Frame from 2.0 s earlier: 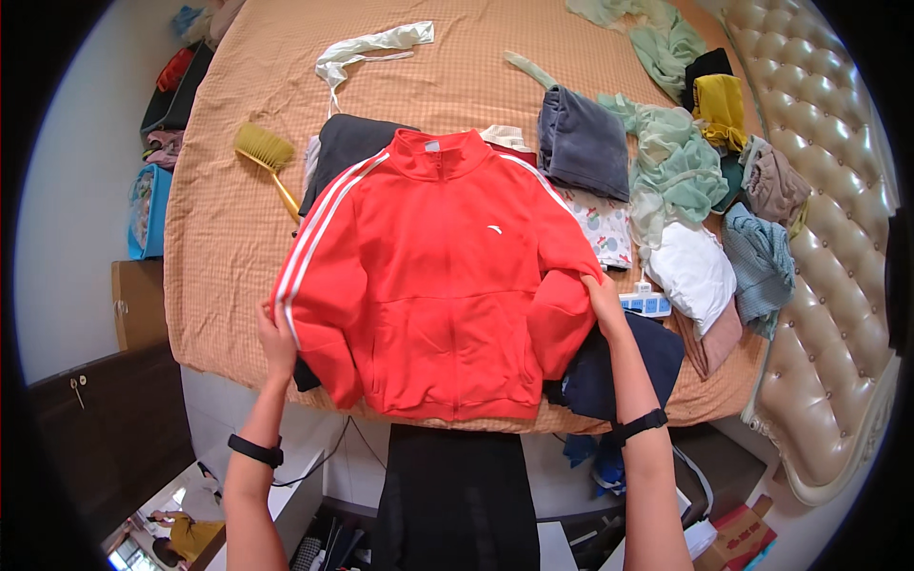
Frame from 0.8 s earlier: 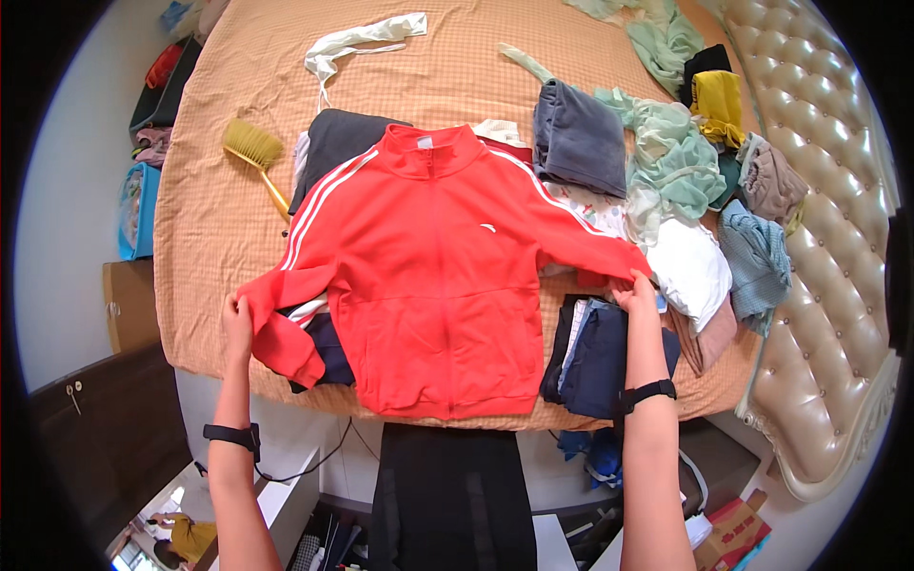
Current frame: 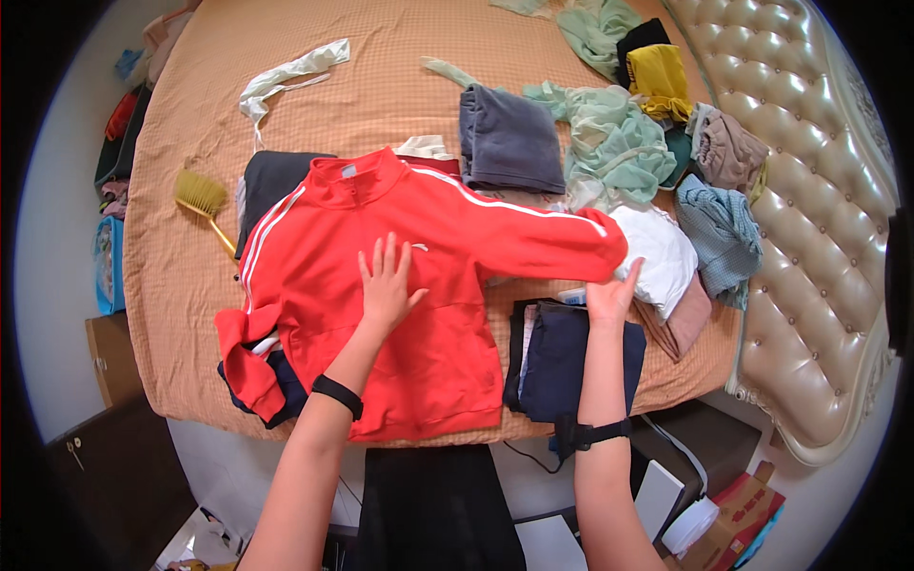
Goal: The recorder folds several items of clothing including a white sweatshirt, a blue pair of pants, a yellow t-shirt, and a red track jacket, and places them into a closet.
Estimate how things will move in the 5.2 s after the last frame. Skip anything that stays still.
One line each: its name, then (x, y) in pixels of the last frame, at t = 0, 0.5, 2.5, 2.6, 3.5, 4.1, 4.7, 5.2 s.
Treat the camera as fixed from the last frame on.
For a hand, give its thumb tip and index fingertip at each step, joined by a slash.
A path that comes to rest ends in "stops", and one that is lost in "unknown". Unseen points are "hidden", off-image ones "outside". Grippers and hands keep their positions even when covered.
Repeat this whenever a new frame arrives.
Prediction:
red track jacket: (383, 293) (391, 287) (386, 286) (389, 284) (386, 298) (335, 321) (380, 298) (374, 294)
left hand: (420, 295)/(405, 246) (474, 261)/(464, 222) (516, 225)/(516, 203) (509, 222)/(510, 201) (439, 241)/(431, 214) (375, 272)/(401, 286) (400, 328)/(398, 312) (384, 387)/(381, 385)
right hand: (644, 257)/(618, 237) (645, 261)/(638, 248) (684, 284)/(682, 272) (686, 285)/(684, 271) (721, 284)/(719, 252) (463, 364)/(437, 338) (482, 292)/(491, 295) (486, 263)/(481, 261)

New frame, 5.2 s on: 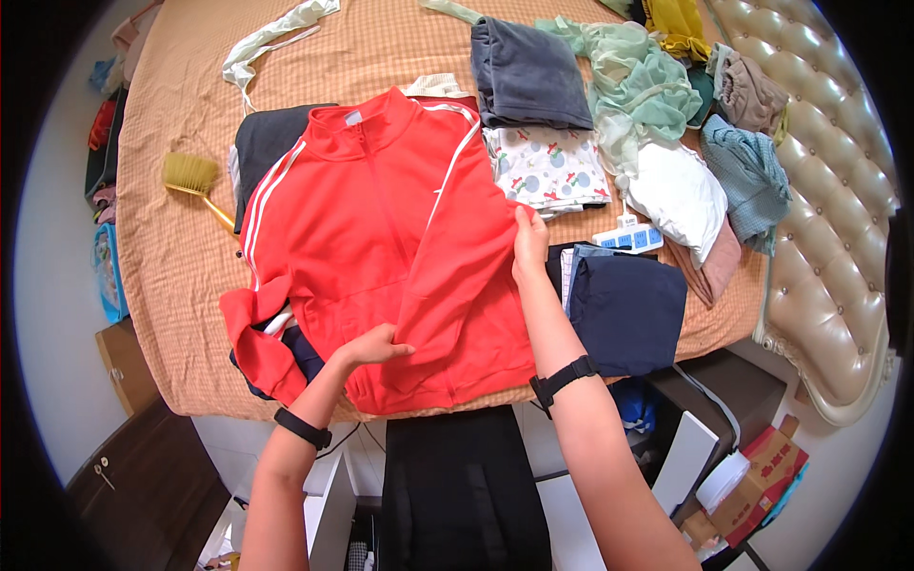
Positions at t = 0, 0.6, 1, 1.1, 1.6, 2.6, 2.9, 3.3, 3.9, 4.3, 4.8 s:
left hand: (415, 351)/(411, 349) (460, 195)/(434, 190) (463, 119)/(454, 124) (454, 116)/(448, 124) (463, 181)/(452, 184) (510, 175)/(504, 170) (500, 164)/(491, 155) (508, 151)/(486, 142) (466, 142)/(444, 136) (464, 139)/(448, 135) (467, 143)/(461, 146)
right hand: (517, 206)/(511, 204) (517, 212)/(505, 211) (534, 208)/(522, 205) (537, 207)/(527, 203) (461, 298)/(466, 293) (491, 365)/(489, 357) (506, 364)/(515, 360) (470, 386)/(468, 390) (446, 397)/(434, 400) (426, 377)/(431, 377) (524, 197)/(508, 202)

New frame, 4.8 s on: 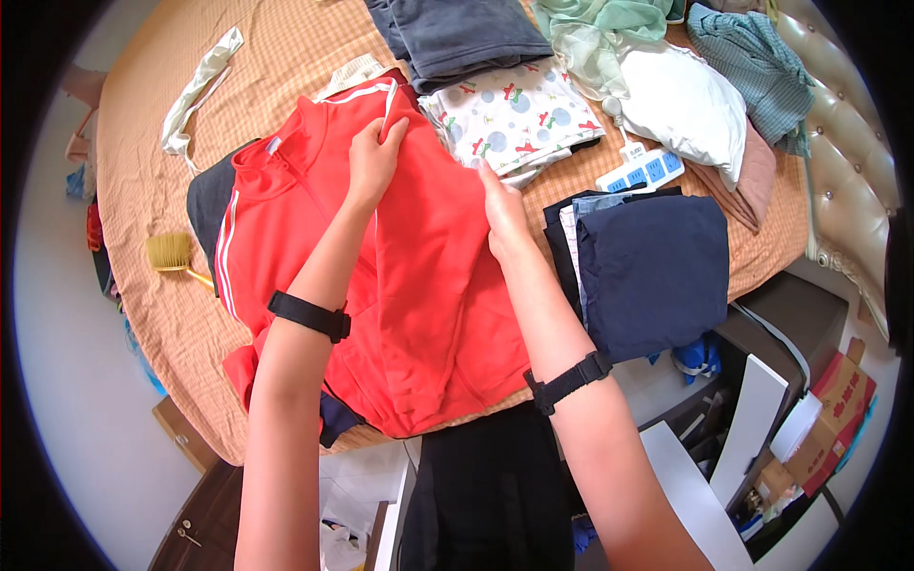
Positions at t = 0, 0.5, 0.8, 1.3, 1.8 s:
red track jacket: (371, 261) (368, 256) (371, 254) (368, 254) (342, 289)
left hand: (402, 123)/(400, 129) (393, 88)/(387, 91) (426, 133)/(409, 98) (432, 166)/(405, 116) (273, 318)/(229, 311)
right hand: (489, 160)/(477, 172) (496, 165)/(488, 160) (484, 185)/(508, 164) (447, 211)/(476, 167) (343, 323)/(342, 289)

